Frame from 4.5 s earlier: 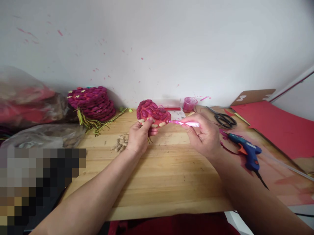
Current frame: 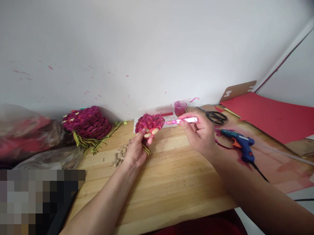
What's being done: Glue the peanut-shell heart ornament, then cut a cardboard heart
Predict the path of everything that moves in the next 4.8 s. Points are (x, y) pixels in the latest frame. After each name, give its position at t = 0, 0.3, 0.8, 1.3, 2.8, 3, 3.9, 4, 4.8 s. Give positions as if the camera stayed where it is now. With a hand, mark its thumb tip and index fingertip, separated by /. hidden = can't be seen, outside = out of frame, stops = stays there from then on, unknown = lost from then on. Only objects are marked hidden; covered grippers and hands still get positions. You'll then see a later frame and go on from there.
white and pink brush: (182, 121) (183, 120) (182, 121) (181, 122) (186, 118) stops
right hand: (181, 123)/(179, 120) (182, 122)/(181, 119) (183, 122)/(182, 119) (183, 122)/(182, 119) (188, 114)/(186, 115) (190, 113)/(188, 114) stops

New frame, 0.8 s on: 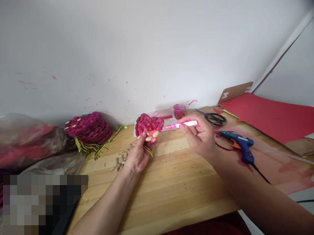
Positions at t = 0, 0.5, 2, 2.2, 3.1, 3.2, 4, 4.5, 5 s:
white and pink brush: (181, 125) (179, 125) (184, 121) (186, 120) (186, 120) (187, 120) (185, 120) (185, 119) (185, 122)
right hand: (181, 126)/(180, 123) (181, 126)/(180, 123) (186, 118)/(184, 119) (188, 117)/(186, 118) (188, 116)/(186, 117) (188, 116)/(186, 117) (187, 116)/(186, 117) (188, 116)/(186, 117) (185, 123)/(183, 120)

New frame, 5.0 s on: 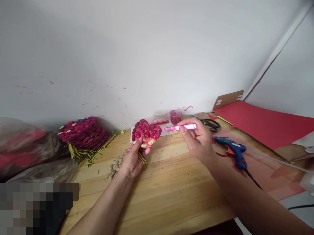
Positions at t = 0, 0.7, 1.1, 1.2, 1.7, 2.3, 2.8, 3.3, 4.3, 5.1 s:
white and pink brush: (180, 127) (178, 128) (178, 128) (178, 127) (181, 124) (177, 127) (173, 131) (170, 132) (171, 132) (174, 129)
left hand: (142, 138)/(142, 138) (142, 138)/(142, 139) (144, 136)/(144, 138) (144, 136)/(144, 138) (143, 137)/(143, 138) (143, 136)/(142, 138) (143, 136)/(142, 138) (150, 140)/(148, 139) (148, 139)/(147, 142) (148, 140)/(146, 144)
right hand: (180, 128)/(178, 125) (179, 128)/(177, 127) (179, 125)/(178, 125) (180, 125)/(179, 124) (181, 124)/(180, 123) (179, 125)/(178, 125) (174, 131)/(173, 130) (171, 132)/(171, 131) (172, 130)/(172, 129) (175, 126)/(175, 126)

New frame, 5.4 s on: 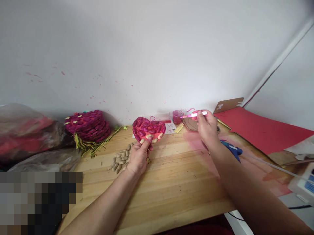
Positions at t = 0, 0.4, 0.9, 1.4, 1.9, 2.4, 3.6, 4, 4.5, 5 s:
white and pink brush: (194, 115) (181, 109) (181, 109) (188, 106) (173, 133) (168, 141) (168, 140) (173, 138) stops
left hand: (153, 136)/(151, 141) (153, 136)/(153, 135) (154, 136)/(152, 142) (152, 135)/(151, 137) (152, 135)/(151, 139) (151, 135)/(150, 139) (150, 135)/(148, 139) (150, 135)/(150, 139) (151, 136)/(151, 142) (152, 137)/(152, 145)
right hand: (197, 109)/(193, 113) (179, 110)/(181, 110) (177, 112)/(180, 113) (187, 104)/(187, 106) (173, 132)/(173, 131) (168, 143)/(166, 143) (170, 143)/(169, 142) (172, 140)/(171, 141) stops

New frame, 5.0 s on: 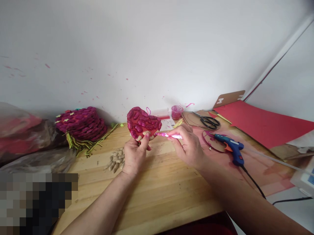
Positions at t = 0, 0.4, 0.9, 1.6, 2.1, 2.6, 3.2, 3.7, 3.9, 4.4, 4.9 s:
magenta peanut-shell heart ornament: (142, 123) (146, 123) (149, 124) (147, 122) (146, 122) (144, 122) stops
white and pink brush: (170, 135) (170, 135) (170, 135) (176, 129) (175, 129) (173, 132) (175, 130) (167, 137) stops
left hand: (149, 133)/(149, 142) (152, 135)/(152, 142) (153, 137)/(152, 144) (152, 136)/(152, 143) (151, 134)/(152, 136) stops
right hand: (171, 136)/(170, 137) (171, 136)/(169, 138) (171, 135)/(170, 137) (175, 131)/(174, 131) (175, 130)/(175, 130) (175, 131)/(174, 130) (175, 131)/(174, 130) (169, 139)/(167, 139) (168, 141)/(166, 142) stops

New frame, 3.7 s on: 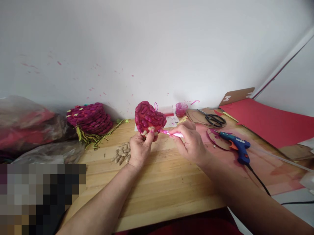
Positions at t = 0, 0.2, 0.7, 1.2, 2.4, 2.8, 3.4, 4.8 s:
magenta peanut-shell heart ornament: (149, 118) (149, 119) (150, 119) (148, 119) (146, 121) (147, 123) stops
left hand: (156, 129)/(155, 132) (155, 129)/(154, 132) (156, 129)/(155, 132) (155, 129)/(154, 132) (152, 127)/(151, 130) (151, 127)/(150, 131) stops

